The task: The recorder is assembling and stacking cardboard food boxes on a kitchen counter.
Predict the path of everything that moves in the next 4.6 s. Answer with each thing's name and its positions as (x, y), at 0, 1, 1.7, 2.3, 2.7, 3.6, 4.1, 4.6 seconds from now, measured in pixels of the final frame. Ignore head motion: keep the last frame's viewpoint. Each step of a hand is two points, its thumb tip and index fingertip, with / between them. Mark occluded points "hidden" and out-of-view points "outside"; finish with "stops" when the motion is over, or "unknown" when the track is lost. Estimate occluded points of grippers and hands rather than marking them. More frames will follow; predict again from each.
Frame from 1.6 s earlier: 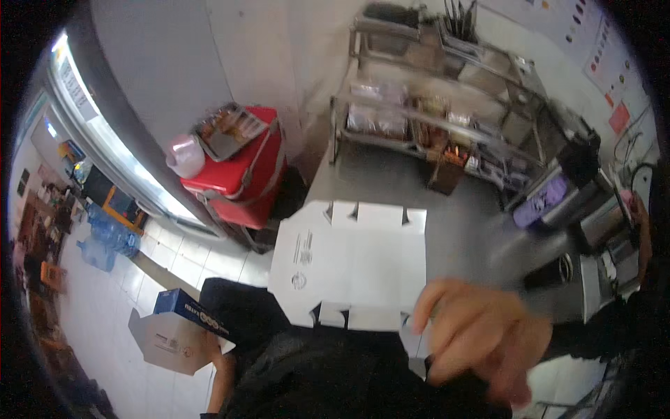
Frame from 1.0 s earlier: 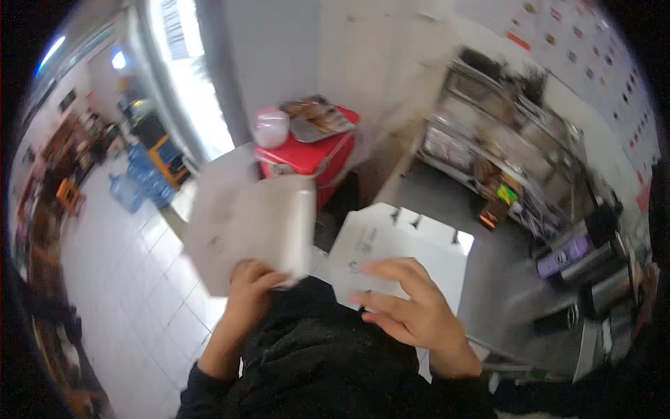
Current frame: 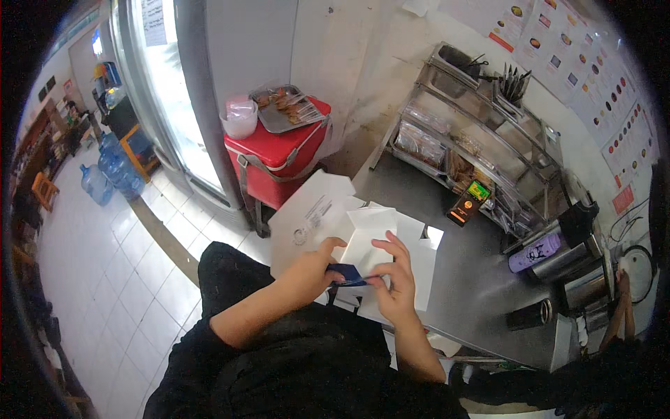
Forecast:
blue and white cardboard food box: (348, 235) (347, 248) (405, 179) (389, 174) stops
blue and white cardboard food box: (417, 255) (417, 255) (417, 255) (417, 255) (367, 264) (371, 266) (376, 266) (381, 267)
left hand: (338, 277)/(340, 244) (339, 288)/(352, 244) (345, 297)/(360, 279) (344, 314)/(363, 301) (358, 306)/(358, 303) (353, 307)/(352, 301) (352, 314)/(349, 307) (348, 315)/(348, 305)
right hand: (362, 276)/(369, 265) (364, 284)/(370, 276) (417, 235)/(413, 229) (399, 207)/(401, 190) (429, 260)/(447, 246) (425, 250)/(434, 232) (423, 245)/(426, 233) (463, 215)/(483, 202)

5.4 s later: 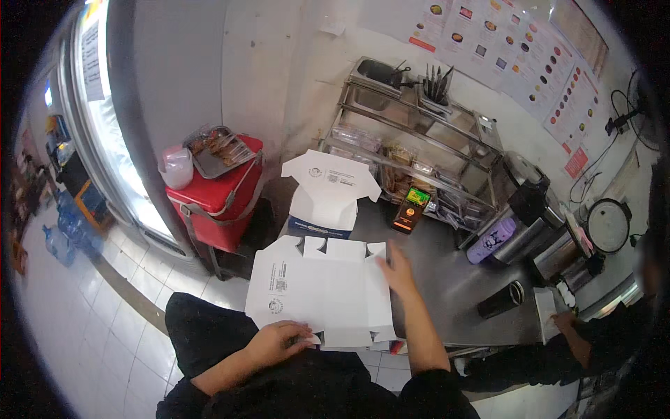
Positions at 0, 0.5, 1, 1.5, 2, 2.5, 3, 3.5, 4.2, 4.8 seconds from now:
blue and white cardboard food box: (321, 290) (325, 292) (335, 281) (240, 329) (223, 308) (289, 288) (273, 274) (242, 278) (199, 304) (212, 288)
left hand: (308, 345)/(307, 336) (306, 345)/(307, 335) (301, 338)/(303, 315) (211, 315)/(206, 286) (238, 327)/(235, 299) (252, 331)/(256, 319) (254, 330)/(254, 317) (217, 300)/(218, 276) (194, 317)/(181, 289) (234, 322)/(234, 306)
right hand: (378, 257)/(393, 238) (377, 262)/(382, 255) (398, 257)/(399, 247) (306, 361)/(292, 348) (259, 336)/(257, 318) (283, 308)/(279, 279) (303, 302)/(295, 284) (264, 325)/(269, 270) (248, 346)/(244, 307) (266, 332)/(254, 307)

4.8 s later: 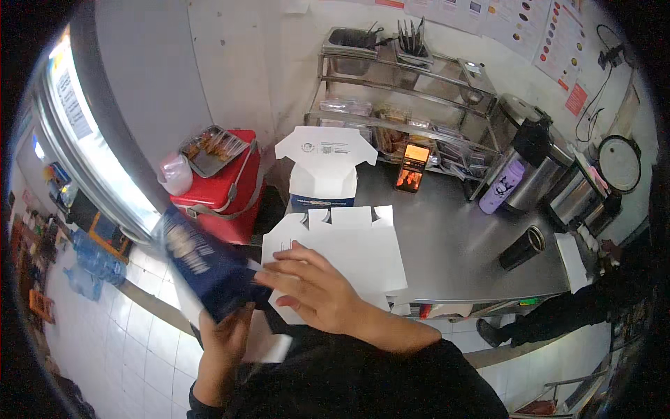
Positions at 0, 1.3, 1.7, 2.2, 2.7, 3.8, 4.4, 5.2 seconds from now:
blue and white cardboard food box: (213, 274) (316, 159) (318, 154) (321, 164) (322, 167) (308, 160) stops
blue and white cardboard food box: (337, 251) (337, 251) (337, 251) (337, 251) (337, 251) (337, 251) (321, 262) (298, 265)
left hand: (248, 308)/(246, 292) (250, 218)/(241, 197) (289, 206)/(290, 200) (289, 207)/(289, 199) (288, 195)/(290, 186) (289, 186)/(275, 173) (304, 271)/(275, 249) (302, 266)/(281, 244)
right hand: (276, 312)/(257, 287) (366, 228)/(370, 222) (344, 197)/(347, 193) (351, 197)/(356, 192) (355, 185)/(359, 167) (384, 208)/(399, 190) (390, 222)/(398, 204) (402, 210)/(404, 201)

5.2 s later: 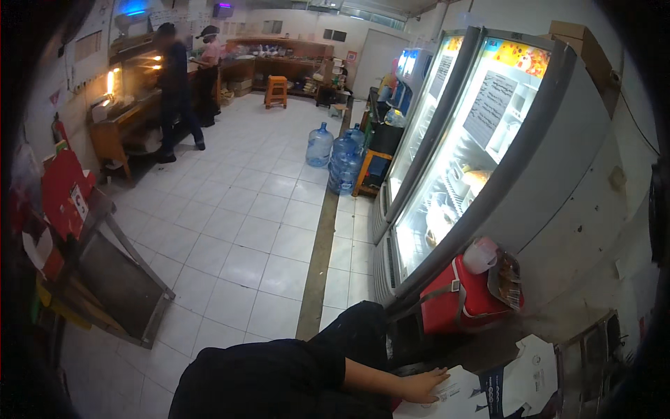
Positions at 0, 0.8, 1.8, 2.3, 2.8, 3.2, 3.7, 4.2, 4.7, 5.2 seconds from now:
blue and white cardboard food box: (445, 400) (453, 393) (504, 384) (499, 337) (491, 335) (472, 346) (475, 381) (464, 383) (500, 376) (482, 373)
left hand: (435, 398)/(448, 375) (457, 407)/(479, 392) (475, 374)/(482, 366) (489, 402)/(507, 387) (479, 409)/(481, 407) (474, 418)/outside (451, 411)/(461, 406) (453, 412)/(466, 404) (457, 381)/(486, 362) (470, 380)/(487, 369)
right hand: outside outside outside outside outside outside outside/(484, 413) (471, 408)/(492, 395) (464, 418)/(492, 401) (464, 414)/(495, 398)

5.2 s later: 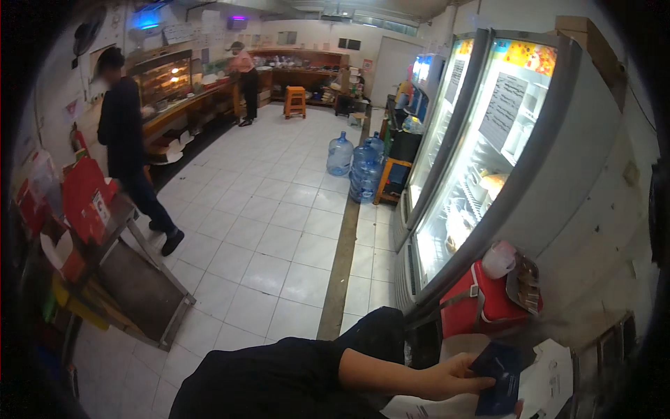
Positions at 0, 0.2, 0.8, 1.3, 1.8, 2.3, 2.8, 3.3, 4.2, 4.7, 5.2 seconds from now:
blue and white cardboard food box: (497, 377) (486, 355) (482, 355) (488, 398) (501, 409) (583, 395) (550, 389) (542, 391) stops
blue and white cardboard food box: (419, 409) (419, 409) (419, 409) (419, 409) (419, 409) (419, 409) (419, 409) (419, 409) (419, 409) (419, 409) outside
left hand: (484, 384)/(501, 373) (482, 396)/(500, 384) (449, 409)/(471, 398) (425, 408)/(458, 395) (435, 405)/(459, 404) (508, 372)/(531, 365) (496, 376)/(506, 373) (506, 367)/(510, 366) (529, 350)/(523, 353) (486, 359)/(489, 346) (449, 379)/(459, 363)
right hand: outside/(508, 403) outside/(502, 403) outside/(484, 405) (449, 410)/(458, 406) outside/(470, 417) outside (513, 417)/outside (524, 411)/(534, 406) (521, 408)/(535, 407) outside outside

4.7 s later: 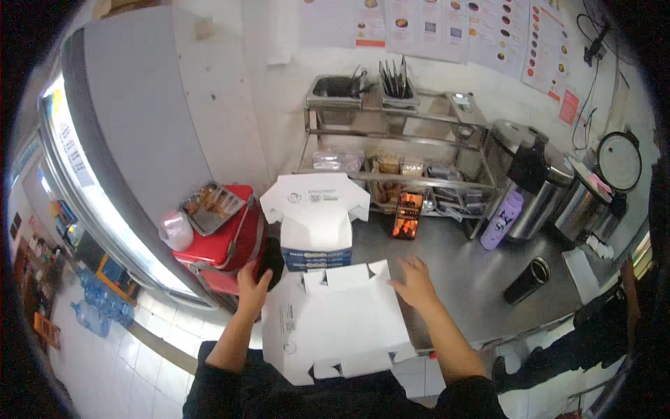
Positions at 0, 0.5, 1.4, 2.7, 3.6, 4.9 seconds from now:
blue and white cardboard food box: (335, 321) (321, 333) (209, 352) (258, 327) (237, 365) (210, 338)
left hand: (267, 270)/(256, 263) (273, 318)/(260, 303) (242, 347)/(230, 319) (266, 363)/(267, 349) (233, 345)/(222, 316) (265, 353)/(262, 339)
right hand: (388, 282)/(400, 256) (377, 310)/(382, 286) (323, 385)/(310, 380) (285, 353)/(283, 337) (278, 377)/(267, 340) (281, 359)/(268, 333)

